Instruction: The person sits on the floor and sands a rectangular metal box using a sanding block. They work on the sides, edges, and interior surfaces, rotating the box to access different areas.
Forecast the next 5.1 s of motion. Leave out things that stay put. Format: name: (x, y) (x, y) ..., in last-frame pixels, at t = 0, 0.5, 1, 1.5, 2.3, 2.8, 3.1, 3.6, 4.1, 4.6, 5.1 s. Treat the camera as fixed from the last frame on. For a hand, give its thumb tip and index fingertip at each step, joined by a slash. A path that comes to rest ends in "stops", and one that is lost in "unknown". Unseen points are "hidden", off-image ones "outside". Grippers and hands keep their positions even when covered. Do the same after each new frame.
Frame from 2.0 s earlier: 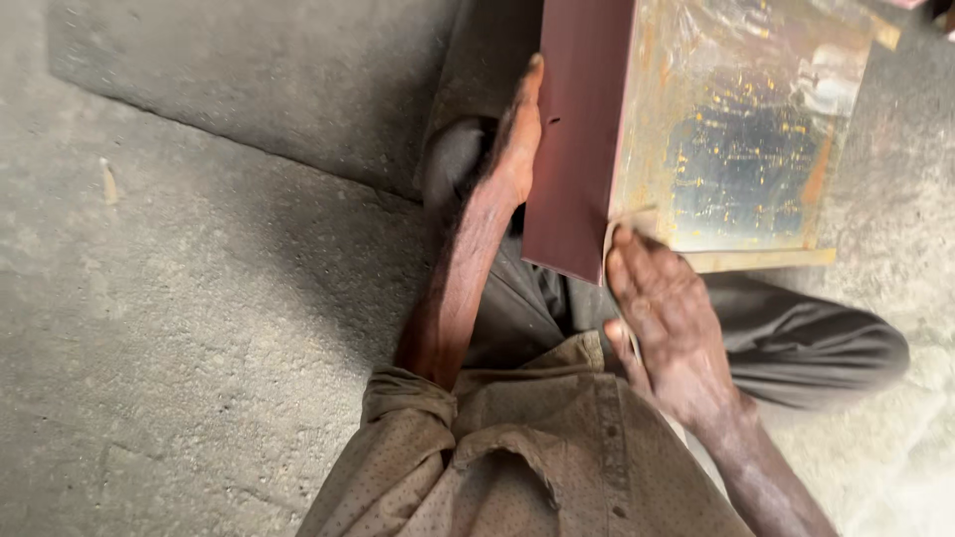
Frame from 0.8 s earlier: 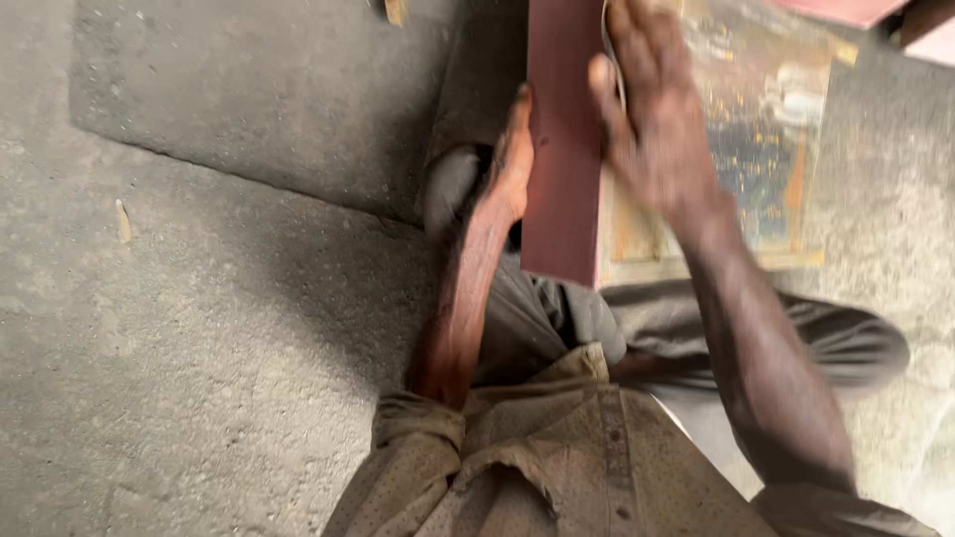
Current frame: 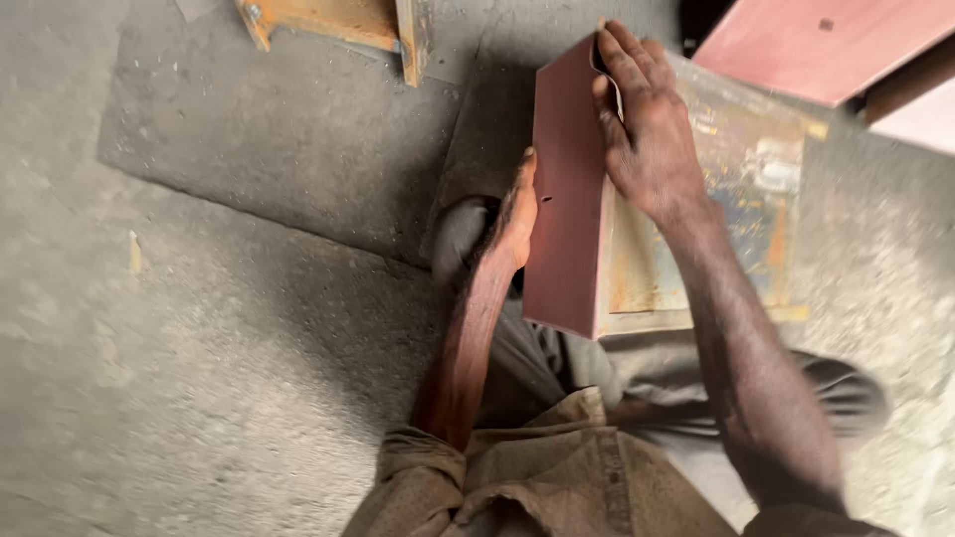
rusty metal box with pink end panel: (671, 186) (669, 190) (662, 178) (660, 180) (652, 178) (632, 194) (622, 198) (615, 195) (653, 200) (641, 194) (639, 197)
tan sandpaper block: (612, 75) (642, 62) (620, 189) (613, 272) (692, 130) (799, 110) (780, 132) (776, 123) (622, 79) (718, 117) (798, 148)
left hand: (525, 150)/(547, 154) (525, 150)/(538, 152) (506, 136)/(524, 137) (504, 118)/(515, 112) (499, 141)/(516, 141) (494, 148)/(512, 153) (489, 148)/(509, 154) (476, 148)/(490, 151) (495, 157)/(513, 159) (491, 159)/(514, 161) (486, 154)/(501, 156)
right hand: (607, 110)/(607, 46) (643, 85)/(628, 29) (618, 193)/(596, 135) (608, 327)/(586, 281) (677, 147)/(673, 77) (783, 124)/(800, 86) (796, 129)/(789, 110) (769, 117)/(778, 88) (626, 120)/(630, 61) (706, 133)/(709, 96) (801, 139)/(795, 121)

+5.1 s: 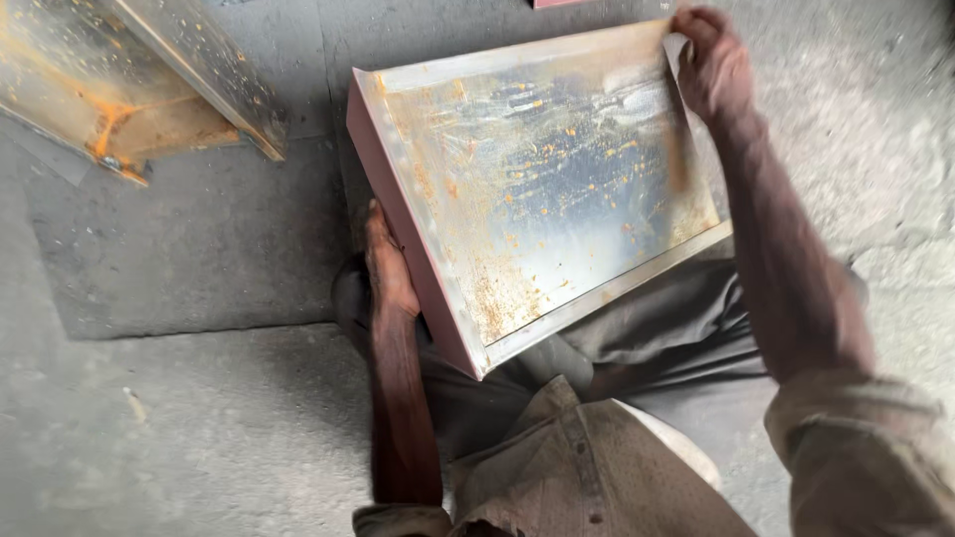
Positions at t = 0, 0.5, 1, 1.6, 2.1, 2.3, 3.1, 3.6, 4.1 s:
rusty metal box with pink end panel: (537, 186) (531, 170) (557, 185) (543, 172) (549, 178) (523, 181) (521, 167) (514, 168) (515, 178)
tan sandpaper block: (680, 63) (674, 49) (446, 139) (538, 131) (423, 130) (476, 102) (566, 111) (622, 116) hidden
left hand: (373, 219)/(400, 206) (370, 212)/(393, 200) (393, 208)/(425, 194) (383, 198)/(415, 192) (383, 205)/(418, 193) (367, 207)/(401, 195) stops
right hand: (678, 54)/(665, 40) (662, 43)/(642, 22) (457, 119)/(420, 85) (520, 124)/(505, 90) (427, 182)/(415, 115) (482, 169)/(468, 101) (532, 117)/(539, 29) (520, 138)/(534, 60) (528, 177)/(532, 117)

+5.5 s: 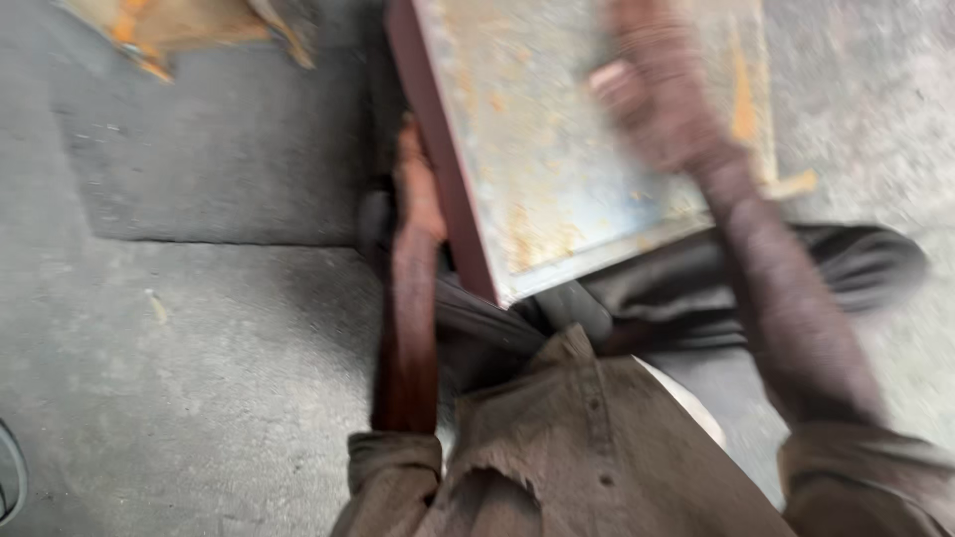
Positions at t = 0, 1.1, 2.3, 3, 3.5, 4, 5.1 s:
rusty metal box with pink end panel: (589, 119) (605, 108) (592, 119) (584, 108) (587, 102) (592, 98) (589, 108)
tan sandpaper block: hidden (540, 218) (532, 191) hidden hidden (470, 43) (580, 211)
left hand: (411, 131)/(437, 112) (412, 101)/(431, 84) (396, 100)/(432, 82) (412, 102)/(437, 91) (403, 107)/(439, 102) (408, 104)/(439, 101) (395, 95)/(423, 78)
right hand: (589, 99)/(605, 14) (518, 315)/(521, 225) (603, 238)/(600, 172) (573, 88)/outside (508, 112)/(510, 17) (466, 104)/(462, 18) (580, 286)/(591, 205)

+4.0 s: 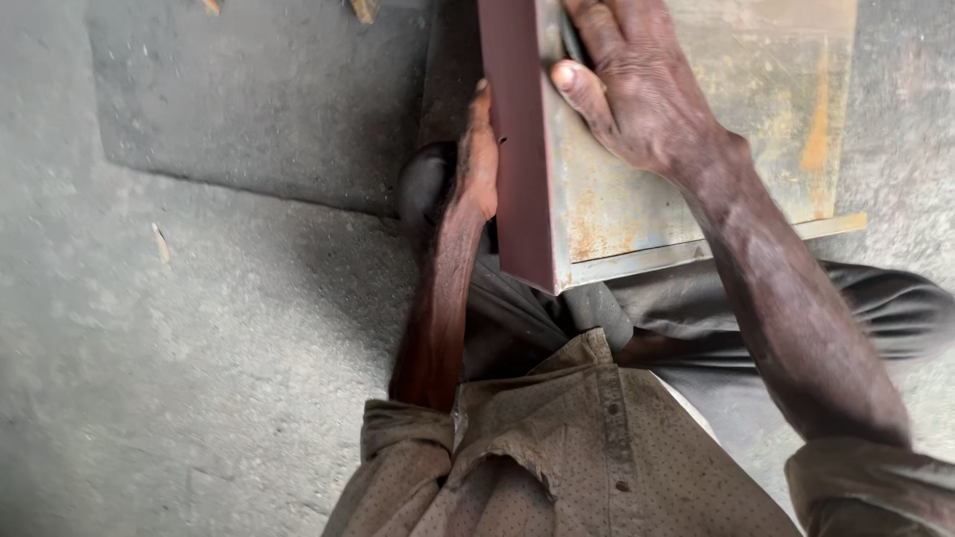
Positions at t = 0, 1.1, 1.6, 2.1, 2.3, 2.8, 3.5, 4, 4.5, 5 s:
rusty metal box with pink end panel: (664, 107) (659, 117) (635, 113) (690, 104) (728, 93) (663, 106) (663, 85) (663, 107) (706, 120) (677, 117)
tan sandpaper block: (576, 33) (654, 222) (759, 192) (743, 174) (654, 135) (799, 199) (835, 117) (869, 41) (634, 184) hidden
left hand: (476, 88)/(501, 88) (466, 76)/(491, 62) (447, 73)/(490, 59) (481, 9)/(497, 4) outside outside (497, 35)/(523, 29) (493, 67)/(531, 62) (496, 81)/(523, 71) (493, 80)/(525, 67)
right hand: (561, 95)/(569, 5) (643, 298)/(665, 218) (726, 264)/(755, 193) (745, 215)/(700, 194) (701, 180)/(641, 179) (793, 241)/(772, 206) (814, 84)/(880, 16) (829, 35)/outside (563, 255)/(595, 146) (800, 95)/(878, 22)

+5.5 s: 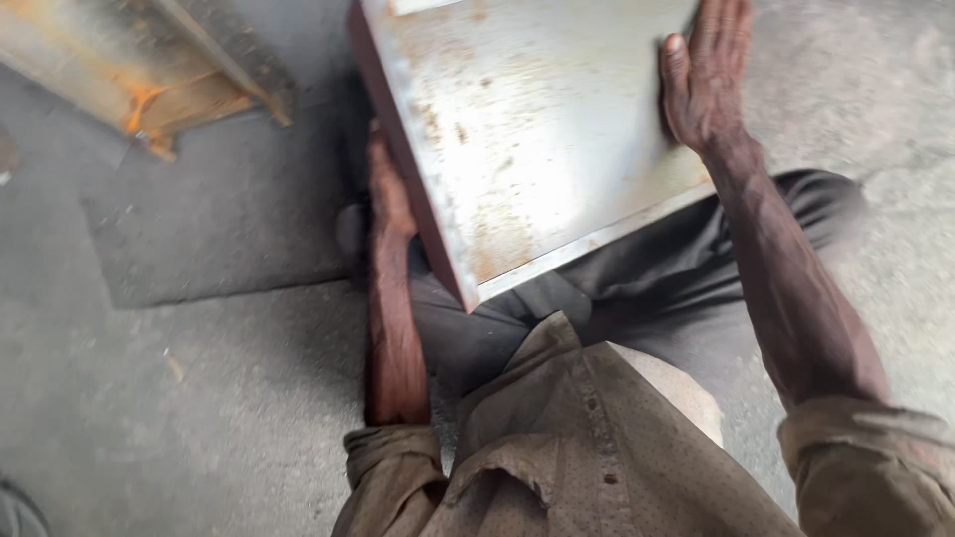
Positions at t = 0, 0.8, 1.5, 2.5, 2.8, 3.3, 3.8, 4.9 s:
rusty metal box with pink end panel: (537, 119) (550, 104) (519, 140) (491, 116) (525, 102) (576, 114) (633, 50) outside
tan sandpaper block: hidden (534, 65) (677, 130) (674, 154) (713, 127) (716, 143) (704, 141) hidden
left hand: (373, 140)/(409, 121) (375, 135)/(406, 114) (351, 140)/(381, 119) (341, 131)/(379, 112) (357, 119)/(392, 102) (505, 143)/(362, 17) (542, 92)/outside outside
right hand: (634, 68)/outside (544, 117)/(557, 30) (659, 143)/(696, 86) (634, 182)/(666, 134) (750, 103)/(737, 80) (710, 118)/(709, 106) (694, 124)/(694, 95) (680, 122)/(701, 62)

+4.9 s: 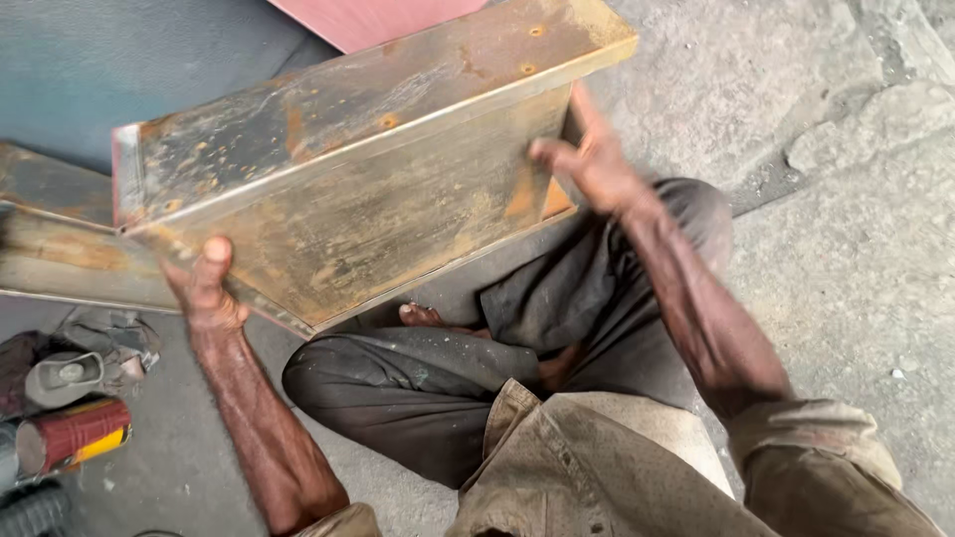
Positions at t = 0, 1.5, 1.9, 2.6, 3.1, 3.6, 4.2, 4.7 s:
rusty metal box with pink end panel: (373, 172) (380, 189) (374, 181) (350, 191) (326, 205) (321, 200) (314, 202) (324, 220)
tan sandpaper block: hidden (557, 222) (556, 209) (546, 200) (511, 160) (519, 157) (491, 126) (525, 149)
left hand: (221, 259)/(159, 206) (224, 279)/(176, 234) (230, 279)/(173, 239) (206, 294)/(197, 263) (170, 307)/(187, 267) (160, 303)/(179, 261) (159, 316)/(164, 273) (161, 331)/(173, 286)
right hand: (526, 193)/(544, 127) (537, 208)/(565, 159) (536, 206)/(559, 145) (510, 229)/(518, 153) (495, 235)/(504, 170) (494, 215)/(516, 137) (510, 173)/(502, 128) (528, 157)/(500, 136)

